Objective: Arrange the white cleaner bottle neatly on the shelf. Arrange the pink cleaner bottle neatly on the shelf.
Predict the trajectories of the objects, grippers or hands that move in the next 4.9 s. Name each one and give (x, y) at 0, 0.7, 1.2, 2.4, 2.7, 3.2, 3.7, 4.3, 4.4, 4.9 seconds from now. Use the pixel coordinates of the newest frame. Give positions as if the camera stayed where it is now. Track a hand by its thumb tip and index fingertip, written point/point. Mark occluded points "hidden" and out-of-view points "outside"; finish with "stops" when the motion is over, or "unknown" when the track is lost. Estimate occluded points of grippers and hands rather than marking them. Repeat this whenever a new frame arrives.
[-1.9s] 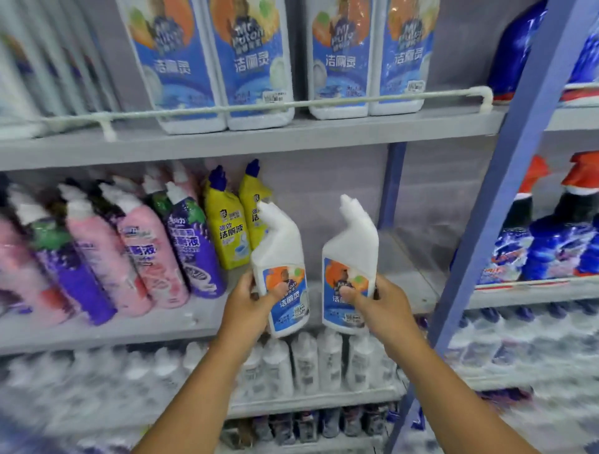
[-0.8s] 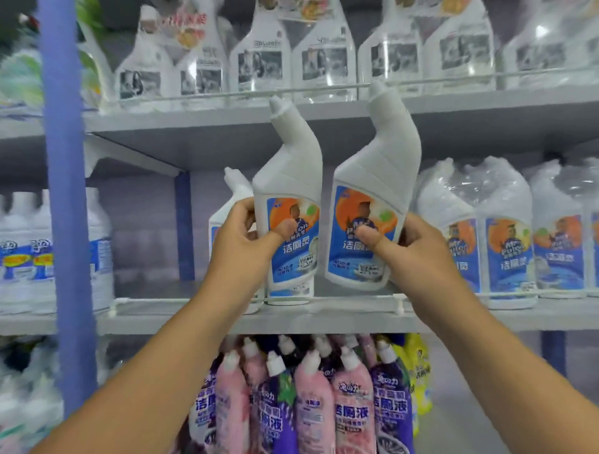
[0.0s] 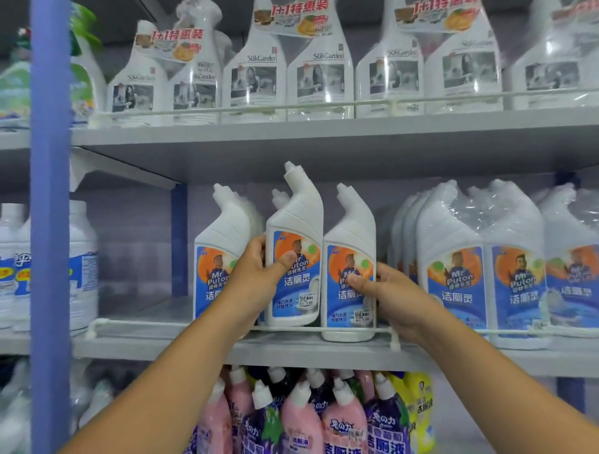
white angled-neck cleaner bottle: (295, 249) (292, 271) (283, 271) (279, 270) (280, 269) (277, 265) stops
white angled-neck cleaner bottle: (349, 267) (351, 267) (340, 268) (325, 272) (325, 272) (325, 272) (331, 264) stops
pink cleaner bottle: (301, 426) (301, 426) (301, 426) (301, 426) (301, 426) (301, 426) (301, 426) (301, 426) (301, 426) outside
pink cleaner bottle: (344, 424) (344, 424) (344, 424) (344, 424) (344, 424) (344, 424) (344, 424) (344, 424) (344, 424) outside
left hand: (292, 248)/(285, 240) (325, 204)/(278, 170) (306, 208)/(278, 176) (216, 280)/(211, 270) (215, 280)/(211, 271) (211, 282)/(209, 268) (222, 282)/(212, 274) (263, 433)/(235, 395) outside/(263, 453) (320, 404)/(289, 369)
right hand: (345, 277)/(342, 274) (343, 278)/(343, 273) (336, 288)/(338, 275) (277, 183)/(291, 174) (268, 206)/(291, 209) (336, 208)/(351, 200) (332, 278)/(331, 276) (397, 389)/(405, 372) (409, 440)/(414, 425) (342, 442)/(356, 411)

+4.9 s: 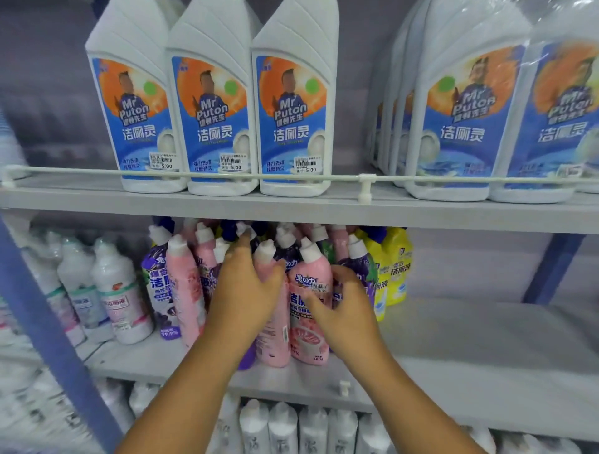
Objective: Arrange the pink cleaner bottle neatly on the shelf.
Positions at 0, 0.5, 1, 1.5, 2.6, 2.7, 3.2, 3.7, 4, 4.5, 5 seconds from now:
pink cleaner bottle: (271, 309) (270, 309) (304, 307) (513, 324) (483, 275) (481, 271) (484, 265) (482, 259) (483, 260) (478, 261) (483, 259)
pink cleaner bottle: (310, 304) (309, 308) (391, 324) (596, 335) (531, 276) (529, 271) (523, 268) (522, 262) stops
left hand: (281, 260)/(252, 229) (288, 275)/(282, 253) (322, 286)/(318, 271) (490, 270)/(489, 262) (491, 305)/(467, 284) (486, 299)/(459, 282) (474, 292)/(468, 280) (469, 290)/(465, 280) (473, 291)/(463, 278) (471, 295)/(459, 280) (476, 296)/(463, 279)
right hand: (304, 293)/(323, 269) (302, 296)/(314, 276) (411, 321)/(420, 291) (596, 319)/outside (523, 299)/(535, 291) (522, 294)/(531, 284) (524, 284)/(531, 277) (513, 289)/(524, 280) (507, 285)/(525, 272) (497, 291)/(523, 276) (495, 292)/(525, 276)

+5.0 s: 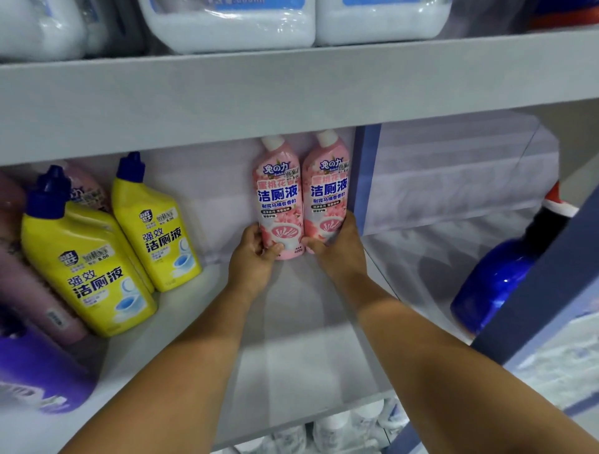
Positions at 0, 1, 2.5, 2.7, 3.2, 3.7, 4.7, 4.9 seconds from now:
pink cleaner bottle: outside outside outside outside outside outside (171, 308) (209, 267)
pink cleaner bottle: outside outside outside outside outside outside (293, 277) (317, 255)
left hand: (283, 246)/(270, 227) (195, 297)/(154, 287) outside outside outside outside (196, 329)/(185, 304) (228, 276)/(221, 253)
right hand: (299, 238)/(333, 210) (241, 275)/(267, 246) outside outside outside outside (277, 247)/(292, 219) (313, 219)/(317, 198)

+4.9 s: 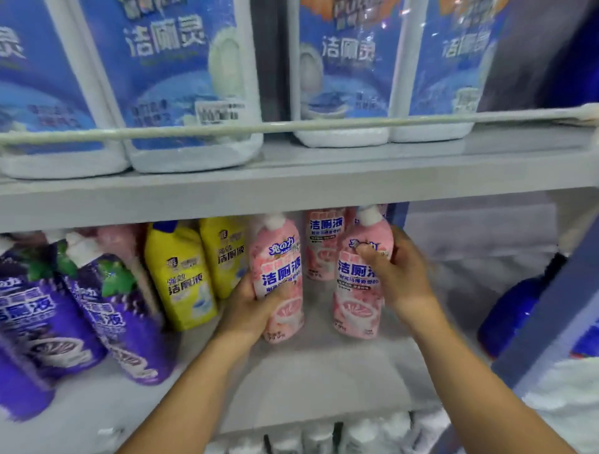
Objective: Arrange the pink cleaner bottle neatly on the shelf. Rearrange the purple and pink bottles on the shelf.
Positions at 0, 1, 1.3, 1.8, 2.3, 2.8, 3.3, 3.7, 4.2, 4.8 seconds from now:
pink cleaner bottle: (278, 278) (287, 243) (286, 244) (285, 243) (288, 230) stops
pink cleaner bottle: (361, 276) (371, 249) (372, 245) (375, 240) (363, 246) stops
purple grape cleaner bottle: (17, 374) (17, 374) (17, 374) (17, 374) (17, 374) (17, 374) outside outside outside outside
purple grape cleaner bottle: (120, 314) (120, 314) (120, 314) (120, 314) (120, 314) (120, 314) (87, 322) outside outside outside
purple grape cleaner bottle: (67, 262) (67, 262) (67, 262) (67, 262) (67, 262) (67, 262) (67, 262) (67, 262) (67, 262) (88, 294)
left hand: (294, 285)/(285, 268) (290, 271)/(282, 255) (290, 268)/(279, 255) (288, 270)/(275, 257) (284, 282)/(250, 274) (80, 357)/(67, 349) (16, 346)/outside outside outside (50, 302)/(16, 261)
right hand: (362, 247)/(366, 230) (365, 269)/(379, 246) (366, 265)/(388, 246) (349, 266)/(381, 242) (330, 288)/(352, 265) (144, 341)/(159, 309) (70, 349)/(83, 320) outside (8, 314)/(15, 306) (75, 283)/(98, 258)

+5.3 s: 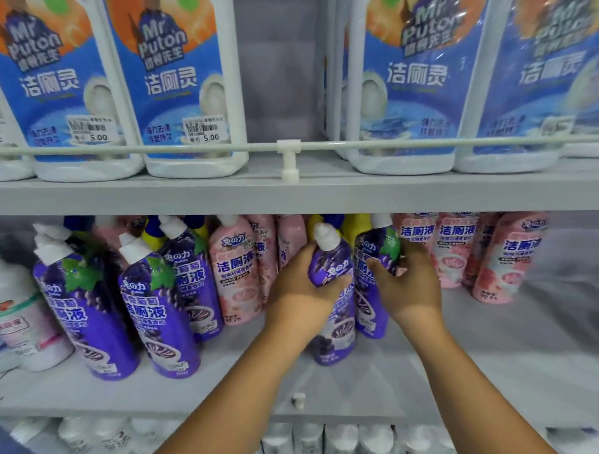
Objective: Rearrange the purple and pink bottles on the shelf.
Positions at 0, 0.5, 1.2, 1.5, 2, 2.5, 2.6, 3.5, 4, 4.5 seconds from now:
pink cleaner bottle: (511, 256) (511, 256) (511, 256) (511, 256) (511, 256) (511, 256) (511, 256) (511, 256) (511, 256) (522, 251)
purple grape cleaner bottle: (332, 295) (347, 273) stops
purple grape cleaner bottle: (376, 276) (381, 252) stops
pink cleaner bottle: (235, 270) (235, 270) (240, 259) (218, 287) (361, 316) (476, 280) (469, 277) (437, 252) stops
pink cleaner bottle: (292, 239) (292, 239) (280, 266) (277, 304) (454, 319) (532, 288) (528, 280) (469, 255) (468, 254) (470, 246)
left hand: (346, 273)/(332, 247) (288, 239)/(278, 232) (264, 258)/(247, 247) (256, 297)/(233, 266) (375, 312)/(358, 273) (462, 274)/(441, 249) (457, 271)/(432, 248) (428, 289)/(416, 278) (421, 285)/(406, 274) (434, 286)/(411, 274)
right hand: (370, 260)/(383, 247) (370, 250)/(378, 238) (269, 250)/(288, 231) (280, 286)/(291, 262) (456, 306)/(474, 275) (538, 268)/(539, 241) (533, 262)/(536, 236) (463, 287)/(474, 268) (475, 283)/(482, 273) (495, 280)/(522, 265)

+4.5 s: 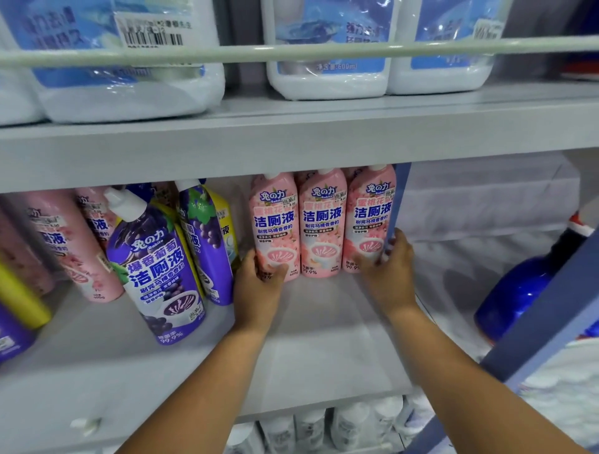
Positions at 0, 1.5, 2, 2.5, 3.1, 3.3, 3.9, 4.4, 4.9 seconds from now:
pink cleaner bottle: (369, 218) (338, 221) stops
pink cleaner bottle: (73, 245) (71, 237) (20, 297) outside (24, 312) (47, 314) (245, 300) (319, 263) (326, 252)
pink cleaner bottle: (98, 215) (98, 215) (92, 219) (50, 233) (136, 318) (197, 307) (370, 279) (393, 261) (383, 245)
left hand: (288, 264)/(271, 251) (101, 249)/(52, 233) (34, 341)/outside (1, 353)/outside (47, 370)/(3, 320) (73, 363)/(34, 321) (272, 328)/(237, 303) (339, 286)/(306, 252) (336, 294)/(314, 262)
right hand: (351, 250)/(381, 231) (42, 312)/(45, 290) (59, 197)/(73, 198) (17, 235)/(38, 213) (98, 295)/(119, 244) (165, 286)/(187, 234) (361, 253)/(388, 216) (372, 293)/(405, 258) (373, 280)/(401, 251)

